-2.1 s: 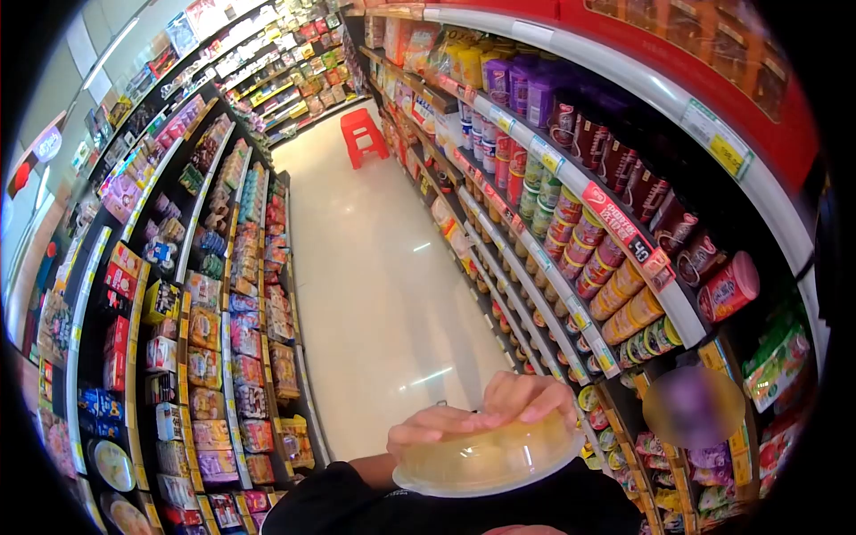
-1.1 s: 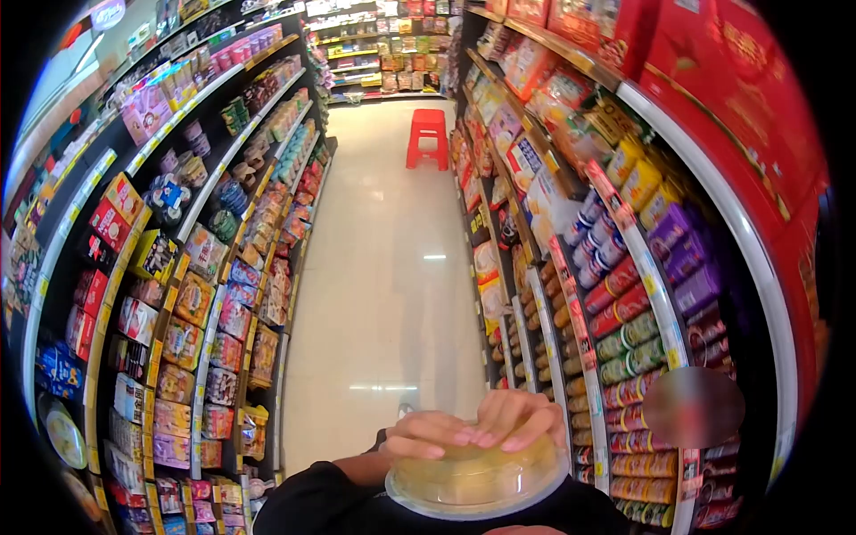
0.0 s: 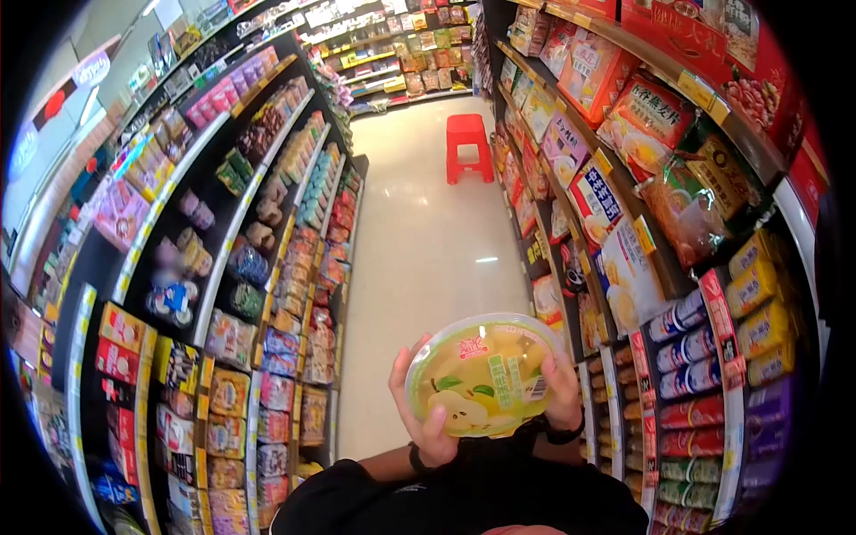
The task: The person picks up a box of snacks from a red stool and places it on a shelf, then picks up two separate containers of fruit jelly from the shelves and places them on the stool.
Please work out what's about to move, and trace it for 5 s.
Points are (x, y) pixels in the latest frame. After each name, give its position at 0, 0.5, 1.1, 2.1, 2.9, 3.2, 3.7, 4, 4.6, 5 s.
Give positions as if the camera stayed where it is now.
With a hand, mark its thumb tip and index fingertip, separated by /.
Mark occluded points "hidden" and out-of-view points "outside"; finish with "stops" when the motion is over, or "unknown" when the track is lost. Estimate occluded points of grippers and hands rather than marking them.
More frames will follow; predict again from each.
round clear tub of pear fruit jelly: (484, 376) (532, 250) (489, 166) (438, 101) (473, 73) (467, 72) (438, 62) (436, 66) (459, 89) (466, 112)
left hand: (437, 406)/(416, 352) (505, 250)/(481, 225) (460, 163)/(448, 155) (417, 97)/(415, 97) (462, 66)/(457, 67) (457, 68)/(454, 68) (424, 60)/(428, 61) (424, 62)/(427, 63) (451, 81)/(449, 86) (458, 107)/(456, 110)
right hand: (545, 357)/(516, 335) (568, 241)/(560, 228) (514, 153)/(509, 152) (452, 91)/(453, 96) (487, 67)/(484, 72) (478, 64)/(476, 70) (447, 55)/(447, 60) (446, 60)/(445, 64) (468, 87)/(469, 91) (474, 111)/(475, 113)

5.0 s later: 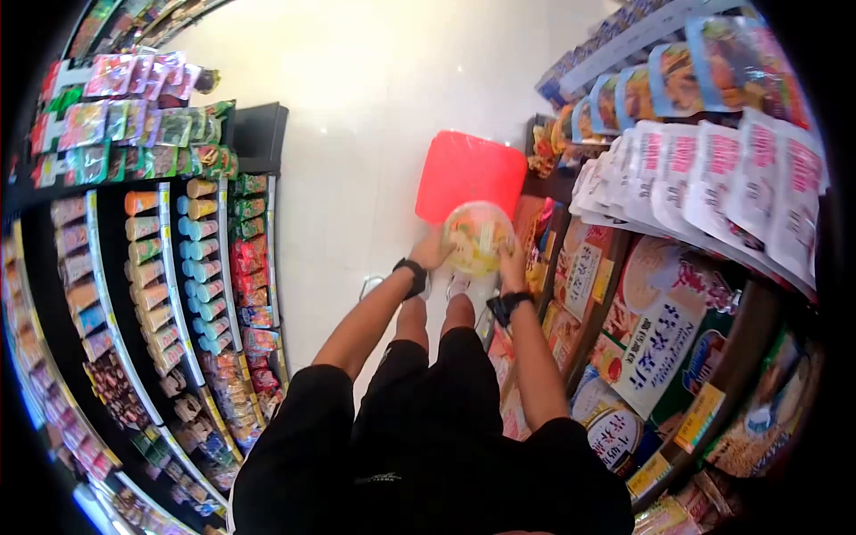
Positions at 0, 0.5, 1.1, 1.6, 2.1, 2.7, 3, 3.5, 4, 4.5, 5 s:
round clear tub of pear fruit jelly: (477, 238) (470, 187) stops
left hand: (456, 245)/(450, 227) (451, 187)/(442, 183) (439, 163)/(425, 158) (432, 162)/(429, 168) (433, 160)/(429, 168) (434, 159)/(431, 173) (433, 160)/(430, 173) (433, 161)/(429, 169) (434, 161)/(430, 169) (434, 161)/(429, 171) (434, 160)/(434, 175)
right hand: (500, 242)/(504, 233) (490, 185)/(497, 187) (480, 184)/(498, 171) (493, 183)/(508, 171) (505, 175)/(522, 175) stops

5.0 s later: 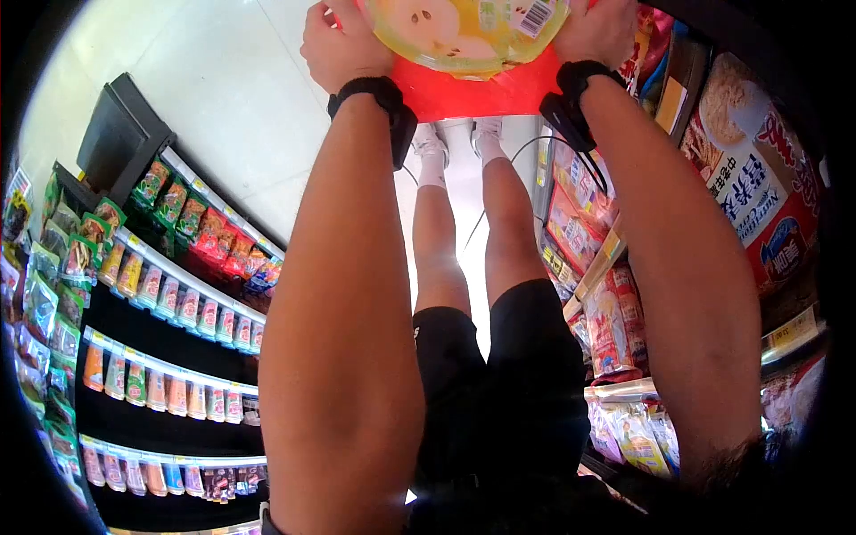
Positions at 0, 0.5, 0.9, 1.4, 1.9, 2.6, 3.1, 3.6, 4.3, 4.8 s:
left hand: outside/(361, 11) outside/(354, 2) outside/(354, 5) outside/(352, 5) outside/(352, 8) outside/(352, 6) outside/(352, 12) outside/(339, 2) (341, 47)/(336, 51) (337, 101)/(340, 107)
right hand: outside outside outside outside outside outside outside outside outside (575, 69)/(597, 27)

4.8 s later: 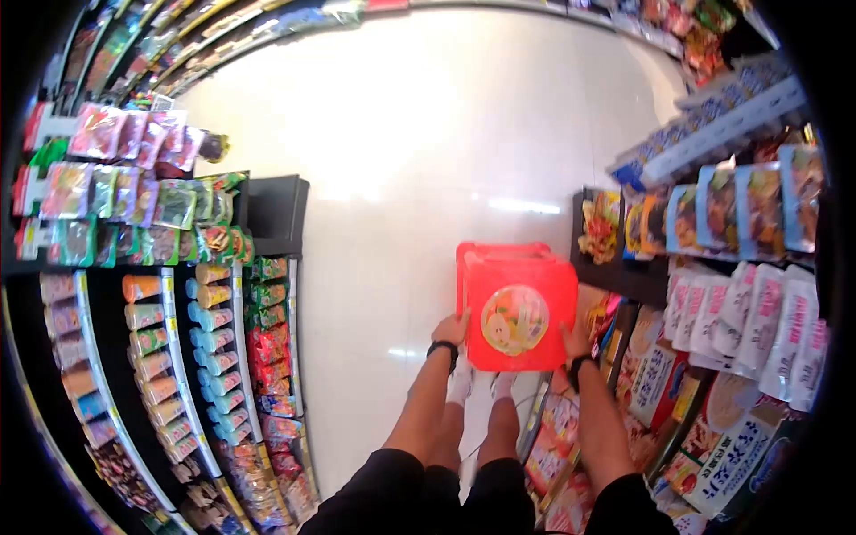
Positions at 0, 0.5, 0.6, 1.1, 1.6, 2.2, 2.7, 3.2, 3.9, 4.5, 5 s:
left hand: (471, 310)/(460, 315) (434, 407)/(428, 407) (436, 420)/(433, 420) (443, 464)/(446, 452) (394, 518)/(405, 512) outside outside outside outside/(414, 532) (427, 531)/(426, 527) outside
right hand: (560, 322)/(574, 305) (507, 464)/(509, 459) (508, 460)/(509, 456) (552, 401)/(550, 402) (501, 458)/(504, 459) outside unknown

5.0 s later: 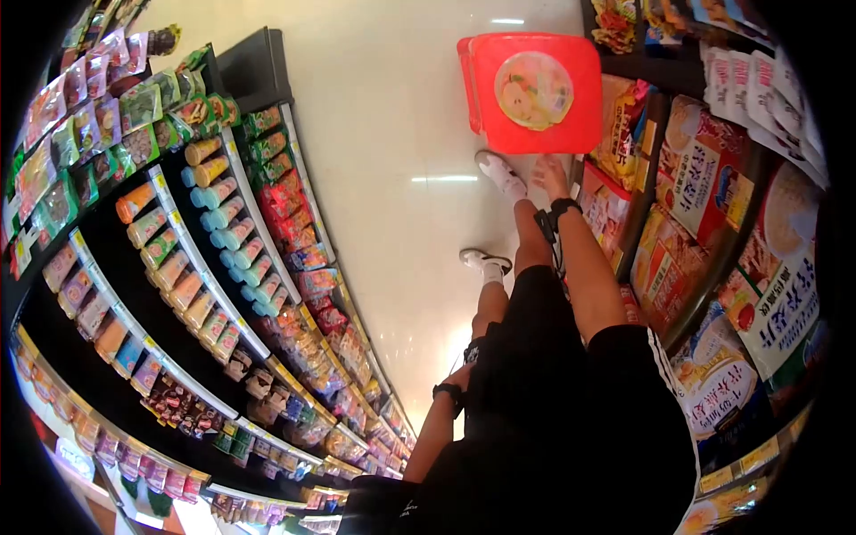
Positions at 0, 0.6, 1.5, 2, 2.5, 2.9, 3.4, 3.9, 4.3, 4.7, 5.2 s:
round clear tub of pear fruit jelly: (534, 91) (534, 91) (526, 101) (496, 131) (430, 217) (391, 309) (403, 396) (423, 423) (417, 428) (414, 438) (418, 447)
red plastic stool: (532, 94) (532, 94) (532, 107) (519, 125) (465, 183) (429, 243) (396, 321) (391, 368) (396, 382) (400, 404) (396, 419)
left hand: (483, 385)/(485, 367) (491, 364)/(496, 359) (477, 101)/(467, 106) (451, 132)/(448, 140) (395, 239)/(405, 247) (372, 339)/(398, 316) (395, 399)/(407, 375) (417, 430)/(416, 415) (417, 432)/(422, 416) (422, 446)/(425, 432) (423, 449)/(420, 440)
right hand: (540, 154)/(540, 155) (548, 142)/(539, 147) (592, 94)/(582, 99) (588, 120)/(570, 119) (503, 151)/(489, 159) (402, 239)/(405, 242) (350, 385)/(362, 371) (350, 414)/(364, 399) (355, 425)/(370, 414) (364, 434)/(376, 427) (372, 450)/(382, 442)

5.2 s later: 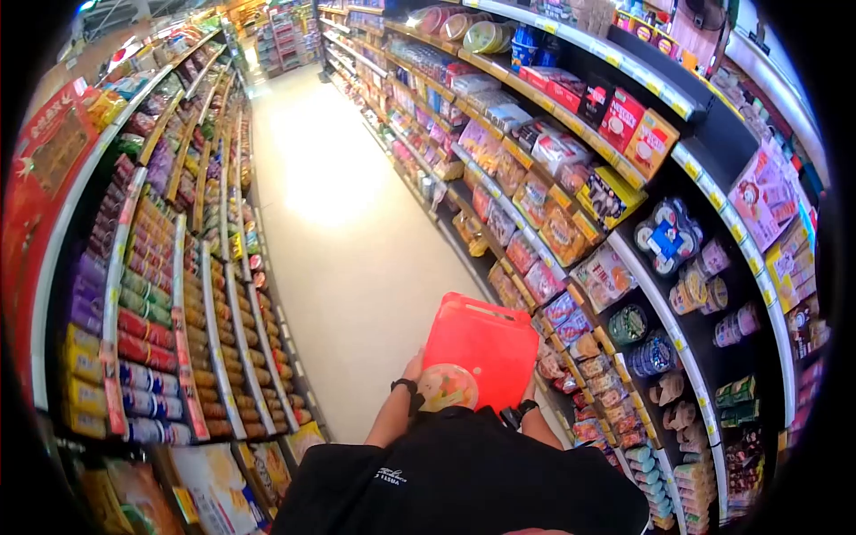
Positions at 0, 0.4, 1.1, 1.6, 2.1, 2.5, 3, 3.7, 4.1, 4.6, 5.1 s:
round clear tub of pear fruit jelly: (447, 389) (424, 344) (413, 237) (420, 234) (420, 239) (425, 258) (443, 269) (446, 271) (453, 277) stops
red plastic stool: (480, 354) (463, 313) (445, 228) (456, 233) (453, 245) (452, 273) (462, 286) stops
left hand: (420, 346)/(431, 352) (403, 300)/(419, 316) (403, 209)/(409, 229) (421, 216)/(420, 235) (434, 222)/(429, 239) (442, 247)/(432, 255) (459, 257)/(448, 265) (463, 254)/(453, 259) (461, 253)/(452, 258) (456, 257)/(449, 257) (388, 217)/(384, 213)
right hand: (538, 364)/(515, 367) (522, 329)/(500, 331) (481, 245)/(471, 252) (482, 248)/(481, 259) (466, 268)/(465, 283) (458, 297)/(454, 308) (465, 309)/(460, 318) (468, 307)/(464, 317) (468, 308)/(464, 317) (466, 309)/(462, 320) (406, 293)/(398, 298)

